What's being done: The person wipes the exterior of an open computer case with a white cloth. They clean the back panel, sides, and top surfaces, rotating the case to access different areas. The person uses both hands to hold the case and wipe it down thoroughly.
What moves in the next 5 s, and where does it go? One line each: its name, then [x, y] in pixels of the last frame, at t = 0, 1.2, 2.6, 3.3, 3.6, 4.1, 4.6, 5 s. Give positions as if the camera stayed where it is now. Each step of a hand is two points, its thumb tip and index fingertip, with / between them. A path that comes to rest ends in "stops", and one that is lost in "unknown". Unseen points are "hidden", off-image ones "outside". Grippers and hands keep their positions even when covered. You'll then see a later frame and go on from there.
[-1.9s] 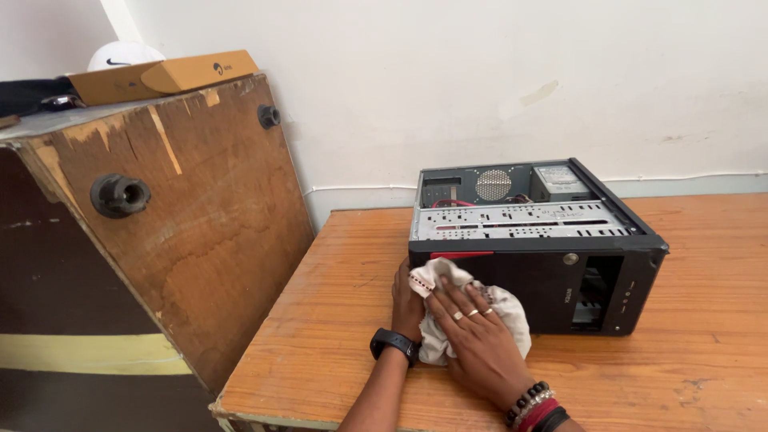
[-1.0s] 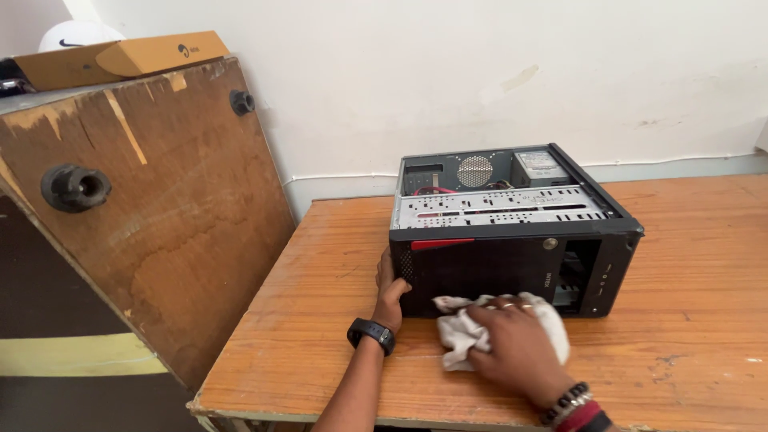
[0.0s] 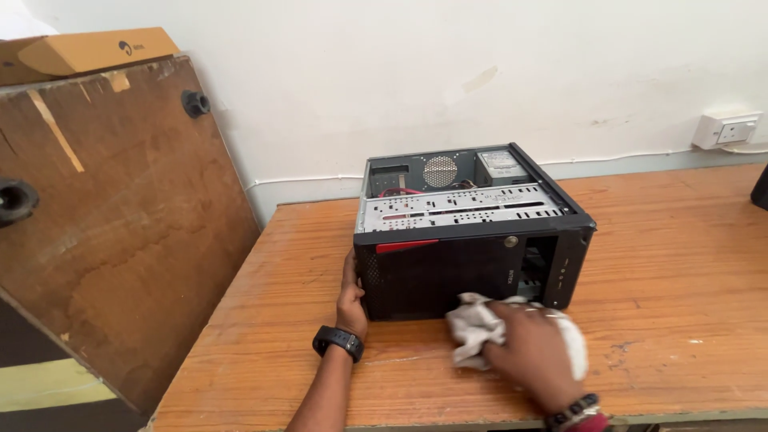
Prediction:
white cloth: [514, 335] [455, 236] [429, 219] [436, 227] [427, 211] [433, 218] [440, 218] [432, 218]
left hand: [359, 285]/[353, 248] [466, 246]/[443, 199] [467, 204]/[426, 178] [465, 215]/[451, 189] [452, 204]/[433, 177] [445, 207]/[429, 193] [458, 219]/[447, 190] [443, 213]/[429, 186]
right hand: [493, 344]/[488, 302] [437, 232]/[438, 189] [538, 183]/[560, 186] [533, 190]/[555, 190] stops

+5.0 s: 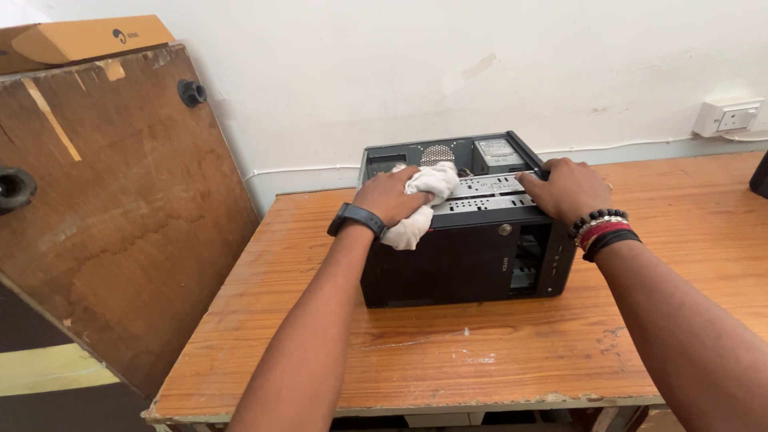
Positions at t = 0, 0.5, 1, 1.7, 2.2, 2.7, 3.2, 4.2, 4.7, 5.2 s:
white cloth: [420, 202] [431, 205] [421, 202] [418, 196] [435, 205] [410, 191] [432, 208] [428, 206] [410, 194] [433, 206]
left hand: [430, 197]/[418, 170] [442, 208]/[444, 177] [428, 194]/[410, 169] [431, 196]/[414, 160] [431, 208]/[436, 176] [416, 187]/[394, 156] [434, 215]/[443, 183] [430, 206]/[429, 176] [412, 191]/[394, 158] [432, 212]/[436, 186]

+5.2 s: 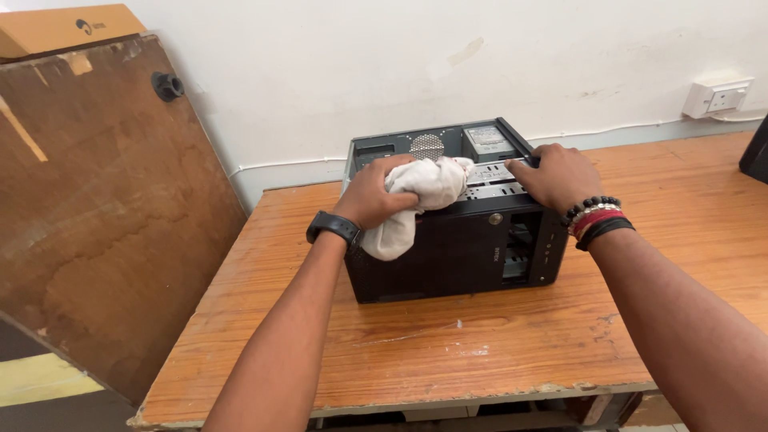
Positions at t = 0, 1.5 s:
white cloth: [415, 197] [401, 182]
left hand: [414, 202]/[418, 176] [403, 188]/[394, 156]
right hand: [507, 165]/[532, 169] [541, 170]/[534, 165]

